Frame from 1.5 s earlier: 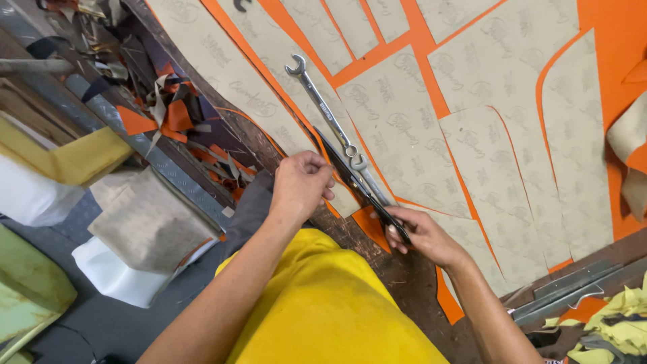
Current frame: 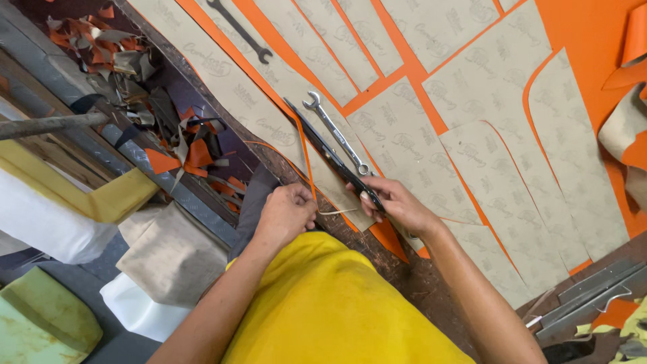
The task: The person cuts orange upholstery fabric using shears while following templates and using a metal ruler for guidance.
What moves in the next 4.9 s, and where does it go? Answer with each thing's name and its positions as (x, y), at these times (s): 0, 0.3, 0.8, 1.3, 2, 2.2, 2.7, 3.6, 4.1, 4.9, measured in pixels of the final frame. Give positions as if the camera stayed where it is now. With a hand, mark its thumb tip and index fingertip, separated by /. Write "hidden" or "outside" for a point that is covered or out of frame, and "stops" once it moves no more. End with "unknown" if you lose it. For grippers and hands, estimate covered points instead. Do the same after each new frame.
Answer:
black-handled tailor's shears: (340, 165) (329, 160) (324, 160) (320, 153) (312, 148) (308, 145) (300, 136) (276, 110) (281, 117) (410, 242)
left hand: (312, 205)/(311, 207) (254, 142)/(251, 138) (234, 55)/(200, 13) (237, 64)/(202, 19) (216, 47)/(199, 18) (217, 50)/(202, 19) (207, 36)/(203, 20) (198, 13)/outside (199, 5)/outside (341, 153)/(357, 153)
right hand: (362, 199)/(349, 191) (357, 195)/(345, 189) (348, 193)/(336, 188) (341, 185)/(332, 180) (335, 181)/(321, 175) (331, 179)/(320, 174) (327, 173)/(316, 170) (297, 143)/(289, 139) (303, 148)/(295, 145) (389, 283)/(378, 261)

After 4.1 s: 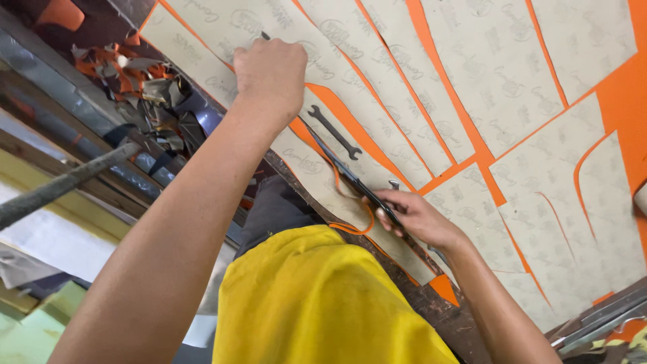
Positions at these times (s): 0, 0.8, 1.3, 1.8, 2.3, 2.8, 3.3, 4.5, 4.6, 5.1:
black-handled tailor's shears: (353, 179) (461, 283) (412, 314) (385, 293) (389, 287) (391, 287) (402, 291) (443, 281) (444, 281) (443, 274)
left hand: (283, 81)/(289, 73) (414, 217)/(427, 216) (437, 260)/(452, 259) (433, 257)/(443, 257) (431, 254)/(445, 255) (430, 253)/(444, 253) (435, 255)/(449, 253) (426, 264)/(425, 255) stops
right hand: (377, 211)/(365, 204) (448, 324)/(432, 299) (397, 345)/(389, 328) (366, 324)/(366, 305) (369, 314)/(368, 297) (372, 314)/(372, 297) (388, 325)/(381, 306) (463, 315)/(453, 298) (464, 313)/(453, 298) (462, 307)/(450, 293)

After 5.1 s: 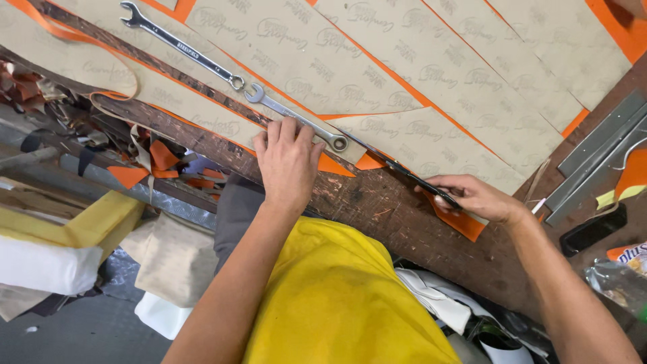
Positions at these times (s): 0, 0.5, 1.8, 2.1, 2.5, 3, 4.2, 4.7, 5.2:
black-handled tailor's shears: (398, 168) (392, 158) (361, 141) (360, 144) (354, 135) (345, 128) (329, 121) (319, 114) (322, 116)
left hand: (323, 146)/(311, 135) (322, 148)/(310, 135) (271, 118)/(217, 84) (272, 121)/(221, 89) (275, 119)/(221, 86) (278, 118)/(222, 84) (284, 120)/(230, 84) (282, 117)/(227, 80) (236, 91)/(163, 42)
right hand: (435, 201)/(420, 191) (434, 190)/(415, 182) (403, 170)/(387, 165) (399, 172)/(383, 167) (392, 162)/(381, 157) (383, 158)/(368, 154) (358, 147)/(348, 145) (348, 143)/(341, 142) (354, 146)/(343, 144)

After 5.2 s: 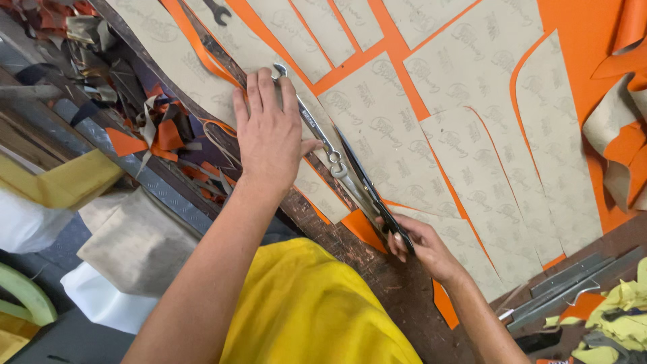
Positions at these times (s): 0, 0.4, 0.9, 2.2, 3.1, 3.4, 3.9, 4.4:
black-handled tailor's shears: (372, 192) (368, 187) (368, 174) (377, 171) (363, 148) (360, 138) (351, 132) (351, 137)
left hand: (319, 148)/(280, 79) (318, 147)/(284, 78) (319, 148)/(283, 77) (291, 127)/(245, 69) (295, 125)/(248, 65) (295, 126)/(251, 67) (294, 131)/(253, 76) (258, 93)/(183, 20)
right hand: (393, 234)/(378, 222) (391, 228)/(374, 214) (390, 216)/(375, 200) (399, 202)/(387, 194) (393, 180)/(378, 177) (388, 171)/(376, 166) (384, 164)/(370, 159) (383, 168)/(367, 164)

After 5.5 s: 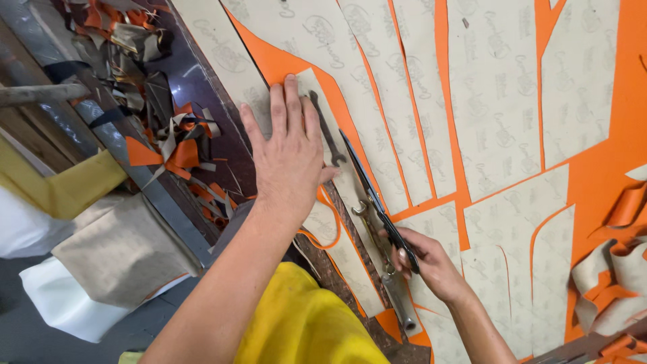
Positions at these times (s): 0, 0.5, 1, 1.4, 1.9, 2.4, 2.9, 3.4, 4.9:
black-handled tailor's shears: (378, 205) (373, 197) (365, 180) (361, 171) (373, 172) (424, 74) (435, 58) (420, 56) (374, 170)
thin orange fabric offcut strip: (328, 202) (328, 202) (328, 202) (328, 202) (328, 202) (328, 202) (328, 202) (328, 202) (311, 163)
left hand: (333, 176)/(300, 99) (333, 179)/(305, 101) (335, 182)/(306, 104) (333, 181)/(306, 103) (332, 175)/(305, 101) (326, 166)/(303, 95) (316, 155)/(303, 97) (328, 168)/(307, 93) (297, 135)/(303, 120)
right hand: (398, 250)/(380, 234) (386, 241)/(373, 226) (379, 224)/(365, 211) (375, 214)/(361, 202) (394, 210)/(377, 203) (490, 76)/(468, 84) (521, 48)/(490, 58) (498, 54)/(466, 48) (414, 199)/(386, 197)

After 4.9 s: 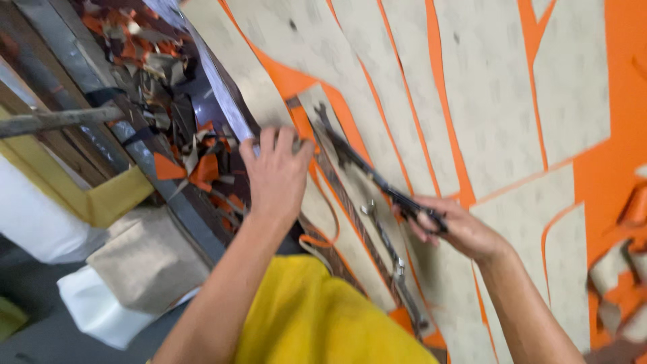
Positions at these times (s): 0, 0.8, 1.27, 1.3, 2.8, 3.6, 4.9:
black-handled tailor's shears: (379, 182) (444, 315) (432, 351) (432, 350) (440, 314) outside (446, 362)
thin orange fabric offcut strip: (317, 182) (197, 189) hidden hidden hidden hidden hidden
left hand: (305, 156)/(309, 142) (114, 196)/(114, 178) (330, 287)/(351, 271) (333, 291)/(353, 275) (355, 233)/(367, 227) (453, 310)/(460, 312) (404, 335)/(430, 322)
right hand: (419, 207)/(394, 207) (437, 362)/(418, 334) outside/(404, 363) outside/(403, 363) (420, 338)/(414, 320) outside outside

